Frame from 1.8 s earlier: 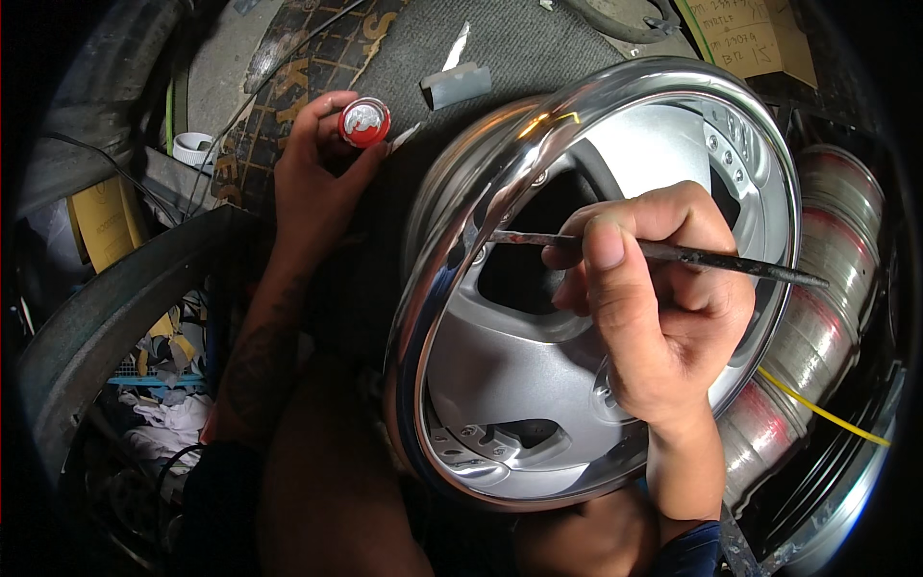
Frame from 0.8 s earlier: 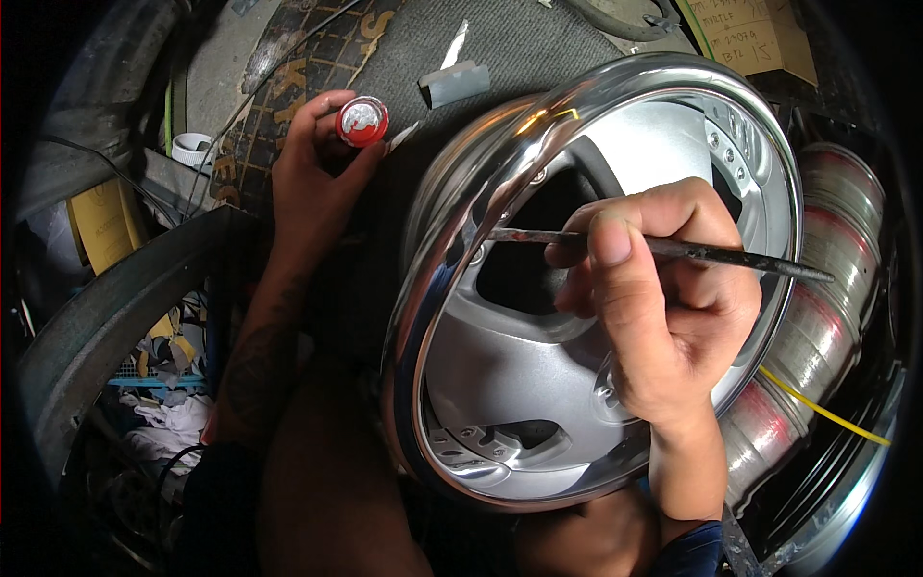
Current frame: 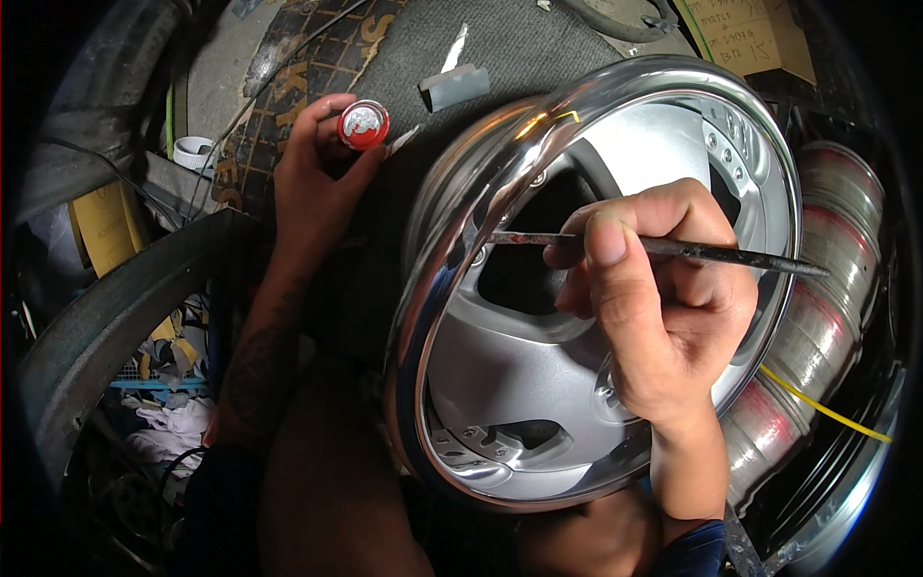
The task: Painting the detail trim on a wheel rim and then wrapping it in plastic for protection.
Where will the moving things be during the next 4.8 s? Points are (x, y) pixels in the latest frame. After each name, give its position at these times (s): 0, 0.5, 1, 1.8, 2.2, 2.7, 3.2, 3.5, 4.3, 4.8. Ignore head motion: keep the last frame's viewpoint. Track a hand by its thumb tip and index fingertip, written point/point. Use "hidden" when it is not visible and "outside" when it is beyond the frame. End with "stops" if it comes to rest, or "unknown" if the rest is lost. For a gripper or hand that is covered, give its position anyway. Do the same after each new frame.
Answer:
thin black paintbrush: (659, 245) (660, 244) (663, 245) (661, 243) (659, 243) (659, 247) (661, 249) (714, 271) (648, 210) (631, 179)
small red cap of paint: (363, 124) (365, 124) (363, 124) (362, 125) (364, 122) (361, 125) (363, 122) (353, 105) hidden hidden
left hand: (381, 151)/(348, 100) (383, 150)/(347, 99) (380, 150)/(347, 98) (381, 151)/(348, 98) (382, 149)/(348, 96) (381, 150)/(345, 98) (385, 150)/(350, 98) (378, 129)/(347, 88) (387, 123)/(360, 102) (414, 96)/(390, 70)

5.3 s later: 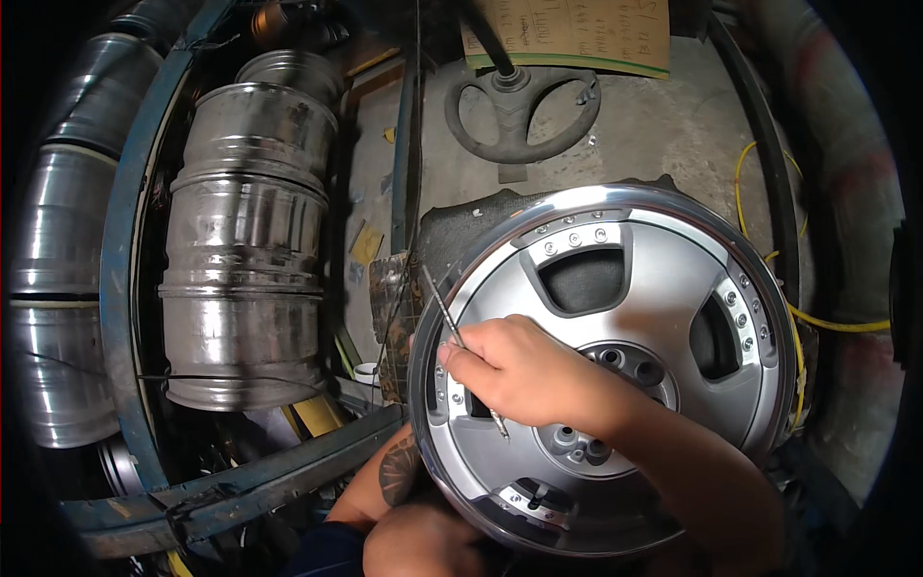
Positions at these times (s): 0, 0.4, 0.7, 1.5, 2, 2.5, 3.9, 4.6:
silver wheel rim with chrome lip: (601, 378) (601, 378) (601, 378) (601, 378) (601, 378) (610, 360) (578, 434) (585, 432)
thin black paintbrush: (463, 351) (495, 360) (528, 357) (717, 261) (807, 280) hidden (676, 574) hidden
small red cap of paint: hidden (437, 339) (456, 336) (456, 331) hidden hidden (443, 334) (443, 334)
left hand: (466, 332)/(449, 322) (456, 339)/(436, 333) (475, 336)/(449, 327) (476, 330)/(443, 313) (344, 376)/(343, 321) (398, 407)/(463, 383) outside outside/(581, 569)
right hand: (443, 351)/(479, 370) (472, 335)/(480, 373) (508, 347)/(501, 365) (695, 239)/(660, 247) (809, 286)/(806, 263) (796, 249)/(792, 227) outside outside

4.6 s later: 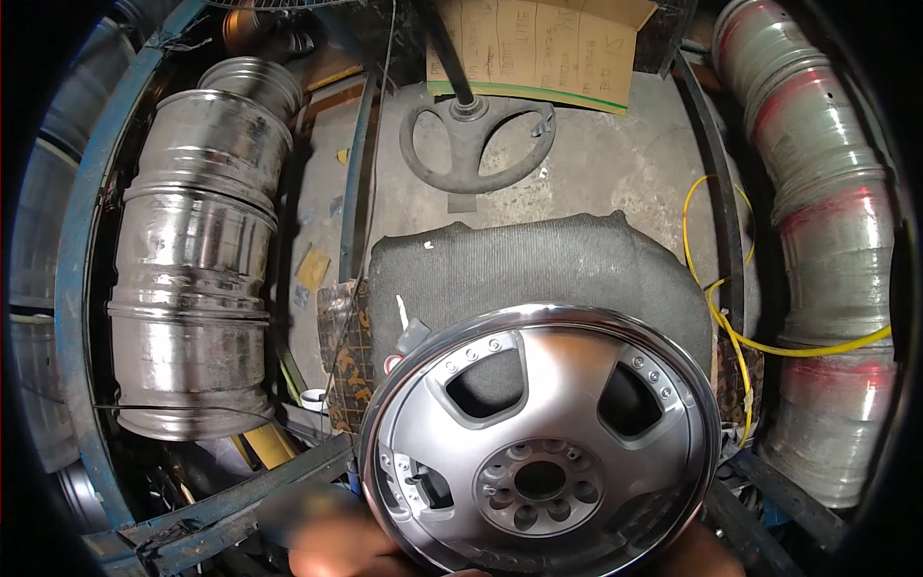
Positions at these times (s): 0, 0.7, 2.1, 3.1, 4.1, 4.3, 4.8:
thin black paintbrush: hidden hidden hidden hidden (300, 536) (296, 528) (280, 500)
grey utility knife: hidden hidden hidden hidden (549, 426) (544, 376) (535, 383)
left hand: outside outside outside/(628, 571) (555, 568)/(569, 508) outside/(319, 564) (297, 551)/(295, 528) (294, 545)/(296, 518)
right hand: outside outside outside outside (541, 445)/(511, 424) (522, 392)/(502, 368) (521, 376)/(483, 362)

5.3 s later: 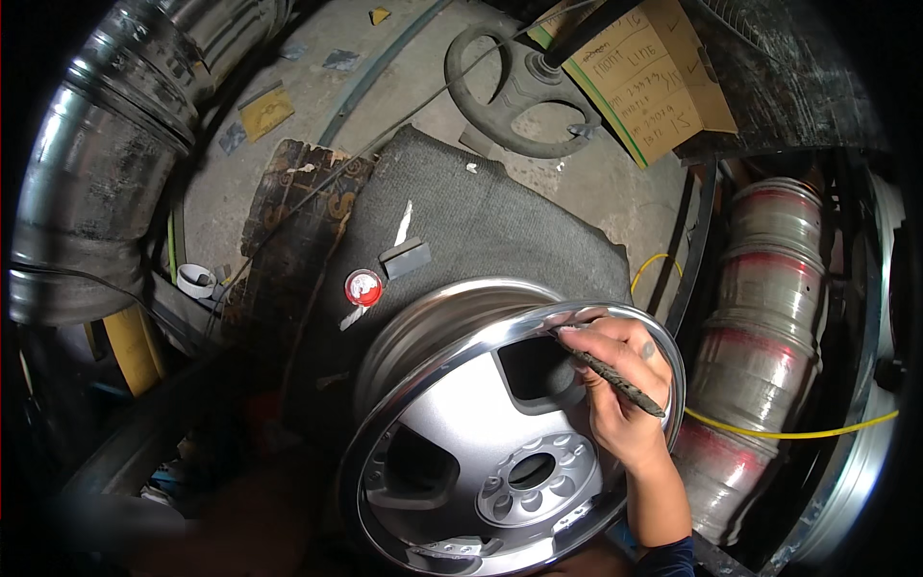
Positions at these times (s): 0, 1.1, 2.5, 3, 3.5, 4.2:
thin black paintbrush: hidden outside outside outside (217, 433) outside
grey utility knife: (611, 376) (642, 402) outside outside outside outside
left hand: outside outside outside outside/(337, 555) (226, 430)/(204, 377) outside/(431, 570)
right hand: (581, 372)/(566, 336) (610, 402)/(621, 380) outside outside outside outside

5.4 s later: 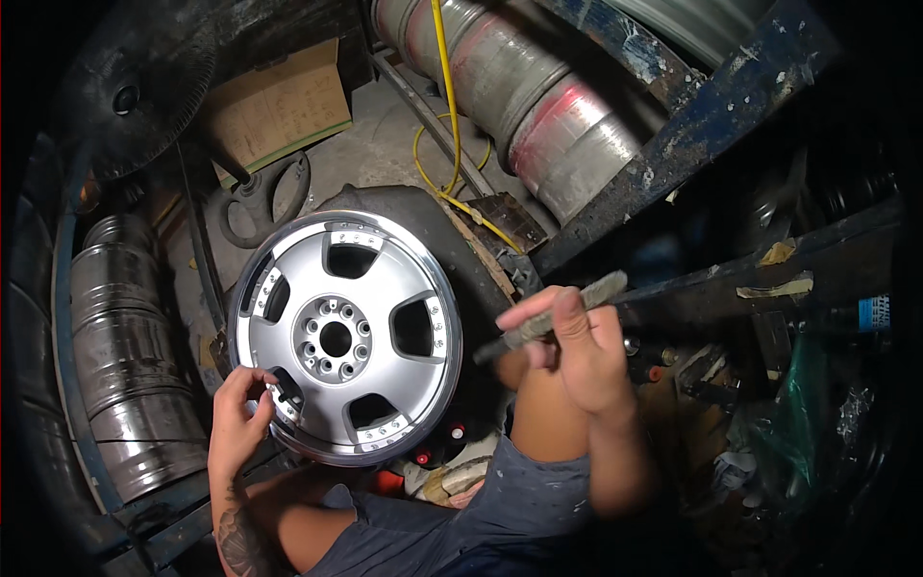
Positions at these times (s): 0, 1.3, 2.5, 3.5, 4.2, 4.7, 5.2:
grey utility knife: (551, 319) (407, 371) (389, 245) hidden hidden hidden (483, 178)
left hand: (269, 396)/(270, 385) (299, 332)/(293, 307) (320, 414)/(295, 365) (309, 465)/(300, 440) (294, 422)/(297, 384) (303, 395)/(309, 333) (343, 439)/(345, 386)
right hand: (558, 291)/(510, 317) (415, 328)/(403, 342) (377, 267)/(402, 268) unknown

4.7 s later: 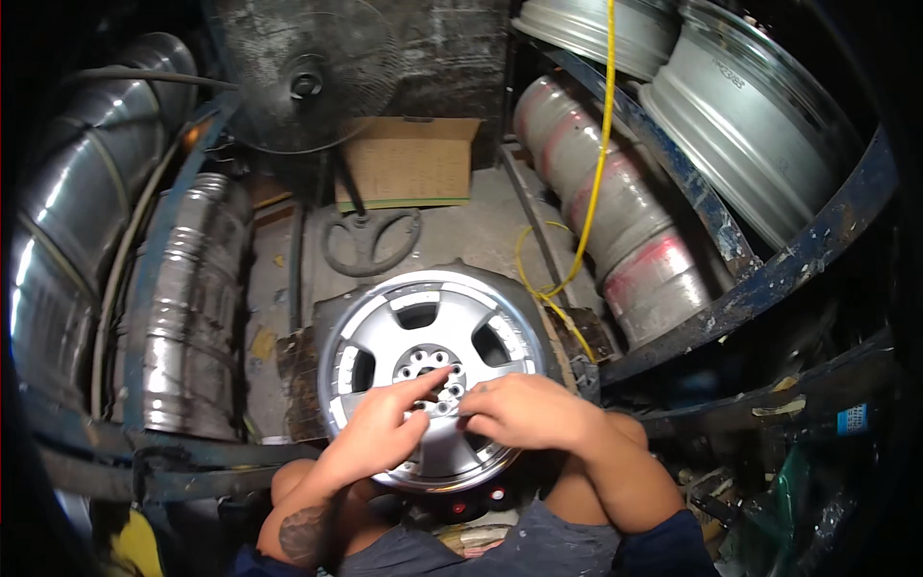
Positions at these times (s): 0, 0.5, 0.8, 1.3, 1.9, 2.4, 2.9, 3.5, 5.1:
small red cap of paint: (336, 370) (336, 370) (336, 370) (336, 370) (336, 370) (312, 363) (281, 353) (646, 563) hidden
left hand: (423, 414)/(445, 368) (428, 462)/(447, 420) (424, 474)/(446, 422) (391, 450)/(393, 412) (291, 379)/(288, 359) (352, 373)/(341, 350) (301, 374)/(291, 352) (621, 575)/(645, 544) outside
right hand: (474, 424)/(470, 416) (606, 366)/(608, 353) (665, 505)/(670, 497) (721, 531)/(728, 526) (717, 484)/(732, 472) (665, 504)/(670, 474) (589, 531)/(604, 511) (680, 546)/(687, 529) (647, 519)/(643, 512)

